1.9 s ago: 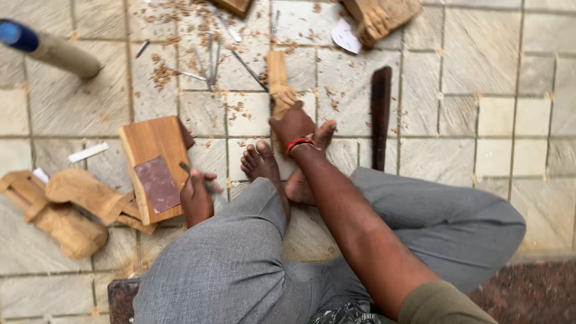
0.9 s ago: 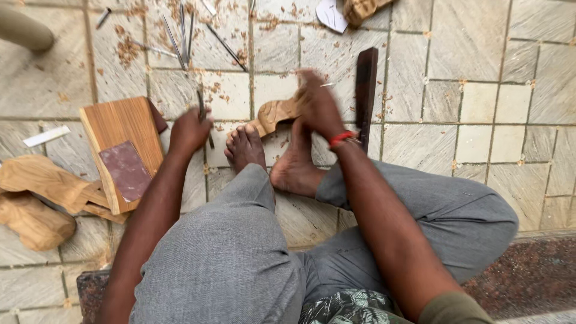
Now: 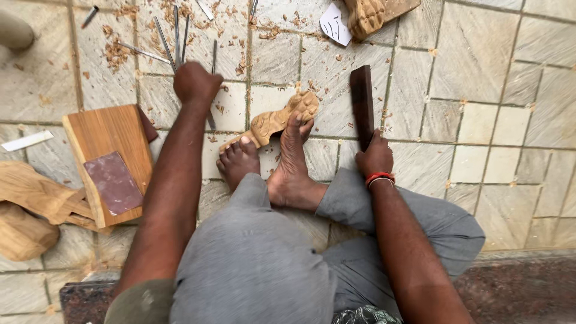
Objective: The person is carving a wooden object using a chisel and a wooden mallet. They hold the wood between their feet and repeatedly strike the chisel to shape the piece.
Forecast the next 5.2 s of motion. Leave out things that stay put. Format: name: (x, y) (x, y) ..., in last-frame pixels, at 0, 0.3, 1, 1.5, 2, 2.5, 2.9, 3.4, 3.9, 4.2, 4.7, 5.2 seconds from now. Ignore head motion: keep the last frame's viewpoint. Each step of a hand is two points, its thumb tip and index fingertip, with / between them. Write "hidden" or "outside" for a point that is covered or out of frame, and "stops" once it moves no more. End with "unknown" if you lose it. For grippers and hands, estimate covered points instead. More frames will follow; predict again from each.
dark wooden mallet stick: (363, 110) (380, 103) (342, 79) (326, 71) (347, 72) (342, 73) (342, 74) (355, 81) (343, 82) (345, 85) (339, 87) (336, 88)
thin dark steel chisel: (214, 65) (235, 68) (271, 76) (277, 77) (276, 79) (276, 78) (279, 80) (280, 83) (283, 85) stops
left hand: (218, 76)/(209, 77) (244, 81)/(241, 72) (272, 89)/(269, 74) (275, 91)/(273, 74) (275, 89)/(272, 81) (277, 92)/(273, 82) (277, 95)/(276, 79) (279, 93)/(275, 86) (279, 97)/(278, 82) (280, 99)/(279, 83) (277, 98)/(279, 86) (277, 102)/(280, 92)
right hand: (361, 149)/(379, 128) (362, 124)/(369, 125) (328, 103)/(352, 69) (322, 86)/(331, 68) (330, 84)/(340, 74) (336, 88)/(348, 81) (330, 89)/(336, 66) (344, 87)/(350, 69) (330, 97)/(341, 69) (332, 98)/(342, 70) (337, 106)/(347, 74) (339, 108)/(349, 71)

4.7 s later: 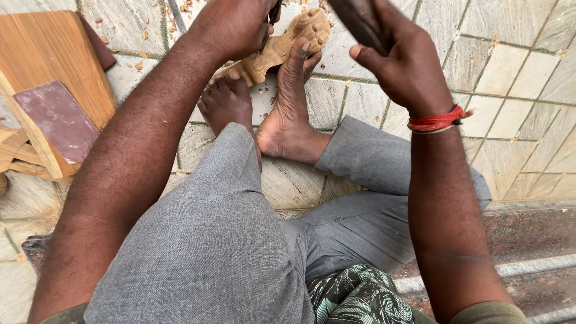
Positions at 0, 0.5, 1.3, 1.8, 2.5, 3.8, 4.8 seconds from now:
dark wooden mallet stick: (362, 24) (358, 28) (366, 34) (350, 34) (338, 50) (372, 50) (353, 61)
thin dark steel chisel: (275, 13) (275, 17) (274, 22) (275, 20) (285, 25) (267, 29) (271, 42)
left hand: (267, 28)/(271, 8) (267, 33)/(272, 18) (268, 35)/(275, 12) (265, 35)/(270, 17) (269, 41)/(275, 28) (269, 39)/(268, 28) (253, 50)/(260, 43)
right hand: (352, 50)/outside (354, 54)/outside (350, 63)/(378, 7) (345, 69)/(374, 11) (339, 94)/(371, 41) (347, 74)/(383, 19) (339, 102)/(376, 59)

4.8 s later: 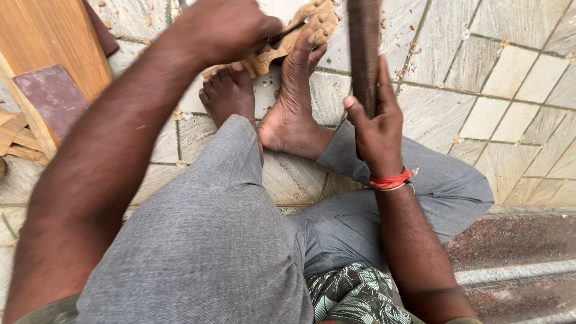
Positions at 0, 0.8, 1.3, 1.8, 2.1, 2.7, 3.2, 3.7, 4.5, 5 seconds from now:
dark wooden mallet stick: (364, 59) (404, 49) (401, 44) (405, 50) (405, 48) (417, 39) outside outside outside outside
thin dark steel chisel: (284, 32) outside outside (125, 29) stops
left hand: (262, 41)/(269, 35) (189, 14)/(164, 11) (198, 21)/(185, 26) outside outside outside outside outside outside (272, 3)/(271, 2)
right hand: (347, 100)/(387, 59) (375, 81)/(418, 59) (369, 81)/(406, 65) (369, 79)/(408, 66) (367, 82)/(403, 68) (379, 81)/(396, 71) (409, 47)/(430, 19) (341, 11)/outside (343, 0)/outside outside

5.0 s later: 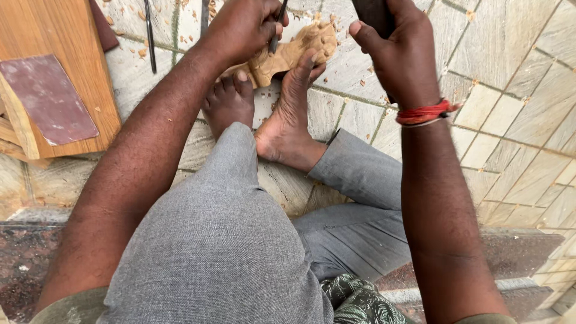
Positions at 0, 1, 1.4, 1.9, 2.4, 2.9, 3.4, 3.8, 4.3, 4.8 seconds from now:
dark wooden mallet stick: (375, 18) (396, 25) (374, 24) (361, 30) (359, 31) (390, 37) (358, 37) (395, 38) (363, 39) (350, 47)
narrow steel gouge chisel: (279, 20) (281, 23) (279, 25) (280, 29) (281, 28) (281, 31) (282, 32) (282, 31) (285, 30) (287, 36)
left hand: (282, 27)/(281, 26) (281, 29)/(283, 19) (279, 32)/(279, 22) (279, 38)/(279, 32) (281, 36)/(283, 27) (281, 36)/(278, 29) (276, 38)/(277, 36) (282, 31)/(281, 28) (284, 40)/(281, 31) (280, 43)/(281, 39)
right hand: (351, 31)/(367, 2) (366, 23)/(384, 4) (355, 41)/(368, 16) (354, 55)/(372, 8) (351, 53)/(370, 10) (365, 46)/(389, 8) (356, 61)/(374, 13) (368, 43)/(395, 8) (352, 67)/(374, 18) (350, 80)/(373, 31)

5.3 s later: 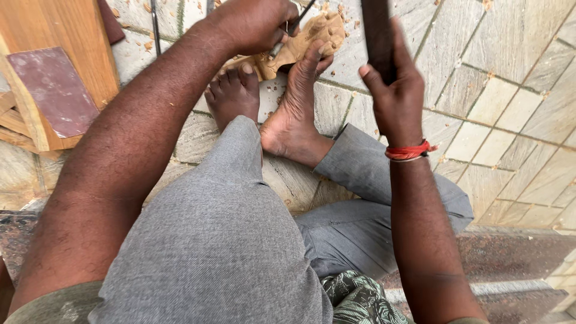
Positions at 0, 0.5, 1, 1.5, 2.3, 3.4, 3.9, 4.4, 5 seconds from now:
dark wooden mallet stick: (378, 40) (368, 51) (411, 88) (405, 79) (393, 72) (364, 73) (383, 75) (381, 78) (388, 27)
wide flat steel chisel: (210, 7) (210, 7) (210, 7) (210, 7) (281, 11) (321, 32) (329, 27) (287, 22) (277, 26)
narrow steel gouge chisel: (293, 26) (298, 33) (225, 15) outside (157, 23) stops
right hand: (358, 71)/(390, 22) (349, 88)/(380, 44) (390, 99)/(396, 93) (375, 93)/(408, 76) (362, 97)/(404, 78) (354, 91)/(400, 63) (347, 97)/(396, 72) (349, 103)/(398, 74) (368, 33)/(385, 28)

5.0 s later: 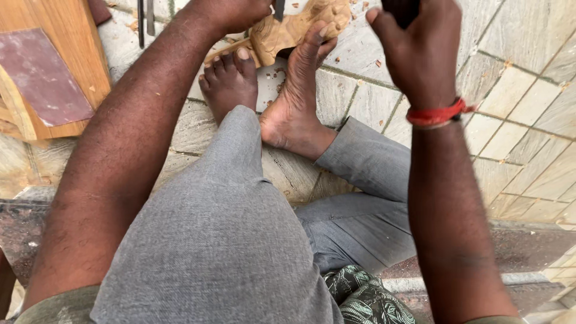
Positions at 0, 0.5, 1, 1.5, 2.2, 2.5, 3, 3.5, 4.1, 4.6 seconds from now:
dark wooden mallet stick: (400, 11) outside outside outside outside outside outside outside outside outside
wide flat steel chisel: (279, 7) (282, 9) (283, 7) outside outside outside outside outside stops
left hand: outside/(263, 3) outside/(269, 1) outside outside (286, 3)/outside (289, 0)/outside (291, 1)/outside (291, 1)/outside (291, 3)/outside (291, 4)/outside
right hand: (378, 17)/(397, 12) outside/(383, 6) outside (376, 18)/outside (377, 34)/outside (385, 13)/outside (375, 24)/outside (375, 26)/outside (377, 36)/outside (377, 32)/outside

